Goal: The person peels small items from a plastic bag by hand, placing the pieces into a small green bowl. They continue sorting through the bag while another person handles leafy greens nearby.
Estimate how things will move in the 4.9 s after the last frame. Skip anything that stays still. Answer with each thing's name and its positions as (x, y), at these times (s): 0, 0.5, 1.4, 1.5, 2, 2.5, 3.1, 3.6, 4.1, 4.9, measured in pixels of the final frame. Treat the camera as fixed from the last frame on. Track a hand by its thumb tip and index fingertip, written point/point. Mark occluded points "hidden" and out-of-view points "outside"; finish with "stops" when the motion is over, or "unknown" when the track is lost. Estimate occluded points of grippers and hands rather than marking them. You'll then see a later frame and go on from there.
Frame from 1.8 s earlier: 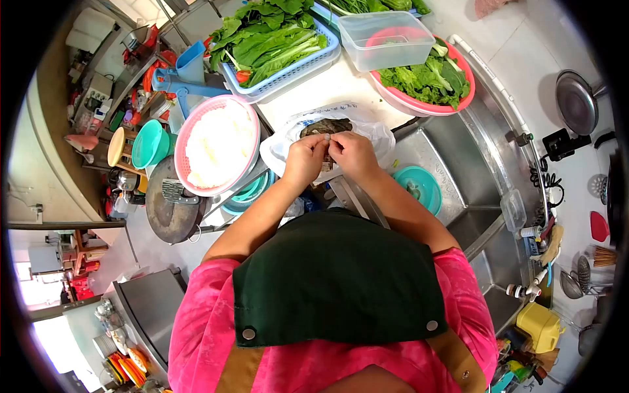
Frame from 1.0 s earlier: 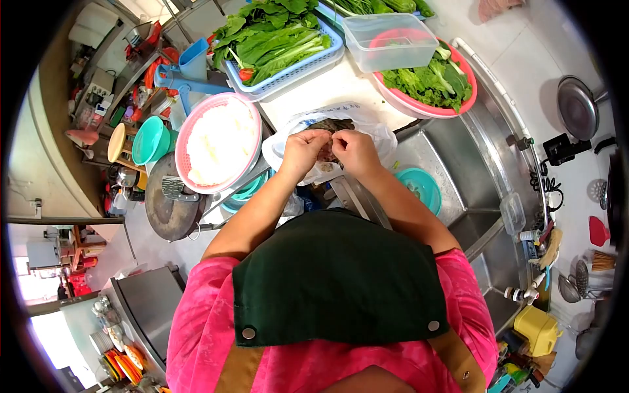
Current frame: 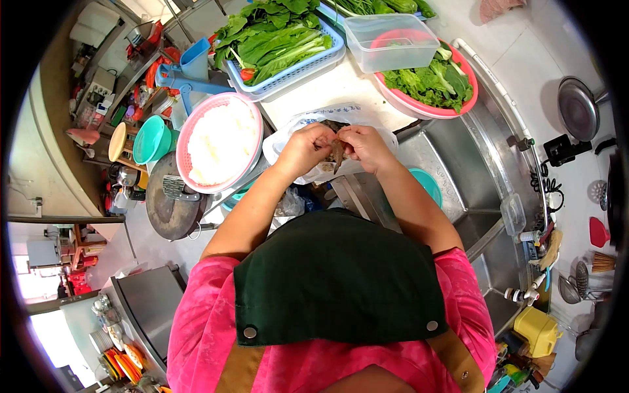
small grey shrimp: (337, 153) (336, 145) (329, 138) (330, 140) (330, 142) (327, 147) (331, 149) (327, 141) (325, 141) (333, 135)
left hand: (329, 150)/(333, 139) (332, 154)/(330, 146) (324, 139)/(323, 132) (325, 138)/(323, 130) (322, 140)/(320, 136) (319, 143)/(319, 142) (313, 146)/(315, 145) (324, 143)/(325, 139) (323, 138)/(325, 141) (329, 140)/(329, 138)
right hand: (341, 135)/(337, 137) (334, 135)/(330, 140) (337, 131)/(335, 132) (338, 131)/(335, 133) (342, 144)/(340, 140) (334, 148)/(331, 142) (340, 144)/(337, 148) (334, 142)/(333, 140) (329, 145)/(332, 143) (337, 135)/(334, 133)

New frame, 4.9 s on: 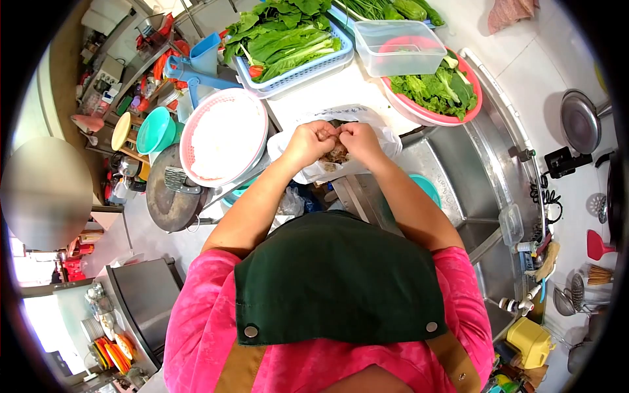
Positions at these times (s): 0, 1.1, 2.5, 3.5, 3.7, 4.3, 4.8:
small grey shrimp: (337, 135) (331, 128) (332, 128) (421, 198) hidden hidden hidden
left hand: (333, 140)/(333, 139) (328, 127)/(333, 134) (326, 130)/(325, 131) (328, 145)/(324, 139) (336, 141)/(333, 139) (327, 141)/(326, 132) (324, 137)/(318, 118)
right hand: (342, 135)/(338, 133) (334, 132)/(337, 132) (340, 131)/(335, 126) (448, 177)/(451, 171) (392, 165)/(390, 160) (340, 142)/(343, 128) (340, 142)/(341, 137)

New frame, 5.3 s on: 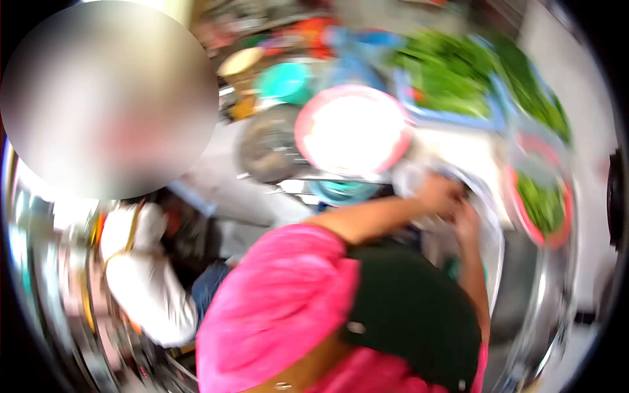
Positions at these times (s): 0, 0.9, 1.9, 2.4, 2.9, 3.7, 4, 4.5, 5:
left hand: (451, 211)/(452, 199) (455, 204)/(450, 197) (453, 209)/(453, 203) (454, 205)/(454, 202) (453, 202)/(453, 199) (451, 207)/(450, 206) (449, 204)/(450, 201) (445, 199)/(447, 196) (459, 194)/(463, 187)
right hand: (456, 202)/(450, 194) (459, 210)/(459, 209) (461, 218)/(456, 224) (462, 217)/(461, 222) (468, 218)/(465, 220) (465, 222)/(463, 223) (465, 218)/(463, 220) (472, 216)/(474, 215) (465, 202)/(461, 201)

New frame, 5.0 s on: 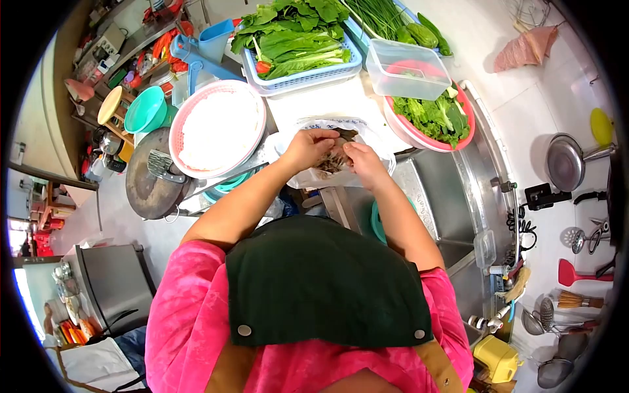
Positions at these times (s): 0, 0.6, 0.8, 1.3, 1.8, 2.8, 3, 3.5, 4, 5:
small grey shrimp: (339, 146) (336, 148) (336, 148) (337, 150) (338, 144) (340, 149) (337, 148) (338, 149) (337, 153) (326, 150)
left hand: (332, 143)/(335, 135) (334, 147)/(334, 143) (334, 146)/(335, 145) (332, 151)/(333, 147) (333, 143)/(334, 143) (334, 148)/(336, 140) (329, 148)/(332, 138) (334, 153)/(335, 145) (331, 159)/(331, 151) (326, 152)/(323, 153)
right hand: (344, 148)/(340, 149) (338, 150)/(341, 147) (338, 150)/(343, 152) (339, 153)/(342, 154) (342, 147)/(343, 143) (345, 143)/(341, 145) (343, 145)/(340, 144) (340, 146)/(338, 147) (337, 143)/(334, 147) (329, 155)/(323, 152)

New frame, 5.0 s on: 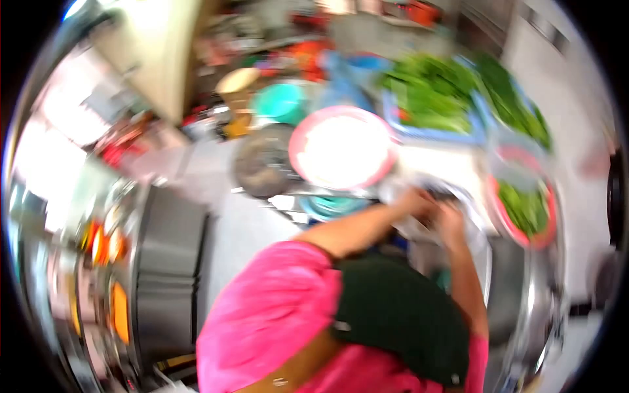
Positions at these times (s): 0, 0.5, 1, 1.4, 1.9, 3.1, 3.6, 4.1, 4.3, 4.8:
small grey shrimp: (435, 206) (437, 211) (440, 215) (448, 215) (440, 213) (445, 206) (438, 201) (450, 194) (446, 198) (440, 207)
left hand: (434, 208)/(431, 208) (436, 211)/(434, 213) (437, 217)/(436, 217) (445, 216)/(443, 212) (435, 217)/(434, 216) (439, 206)/(446, 206) (438, 198)/(438, 197) (446, 193)/(447, 191) (440, 198)/(440, 197) (438, 202)/(442, 201)
right hand: (437, 211)/(433, 207) (441, 213)/(440, 209) (443, 216)/(442, 213) (451, 211)/(448, 212) (449, 222)/(443, 212) (436, 206)/(440, 214) (438, 203)/(438, 197) (454, 198)/(447, 200) (453, 198)/(447, 198) (442, 211)/(441, 206)

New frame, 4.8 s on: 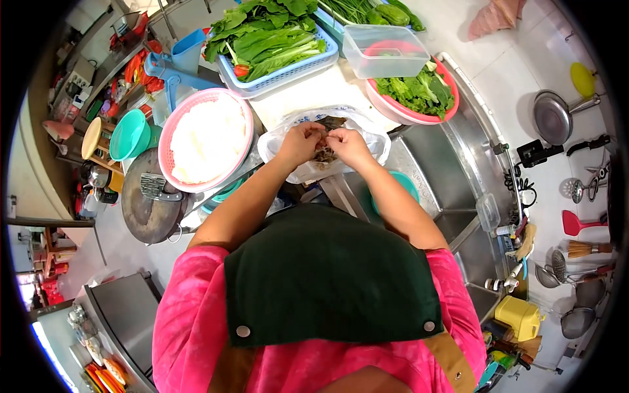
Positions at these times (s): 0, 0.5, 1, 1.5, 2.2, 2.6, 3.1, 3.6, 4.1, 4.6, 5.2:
left hand: (320, 135)/(324, 131) (323, 141)/(318, 148) (322, 139)/(319, 149) (322, 140)/(321, 146) (325, 135)/(324, 145) (322, 133)/(323, 138) (326, 131)/(323, 126) (327, 134)/(326, 129) (324, 141)/(322, 139) (320, 133)/(317, 125) (321, 139)/(322, 135)
right hand: (329, 142)/(326, 137) (334, 140)/(332, 134) (335, 135)/(332, 132) (335, 137)/(331, 139) (331, 134)/(325, 138) (338, 131)/(338, 132) (334, 130)/(331, 131) (332, 132)/(328, 132) (331, 130)/(326, 131) (329, 132)/(327, 131) (327, 139)/(325, 139)

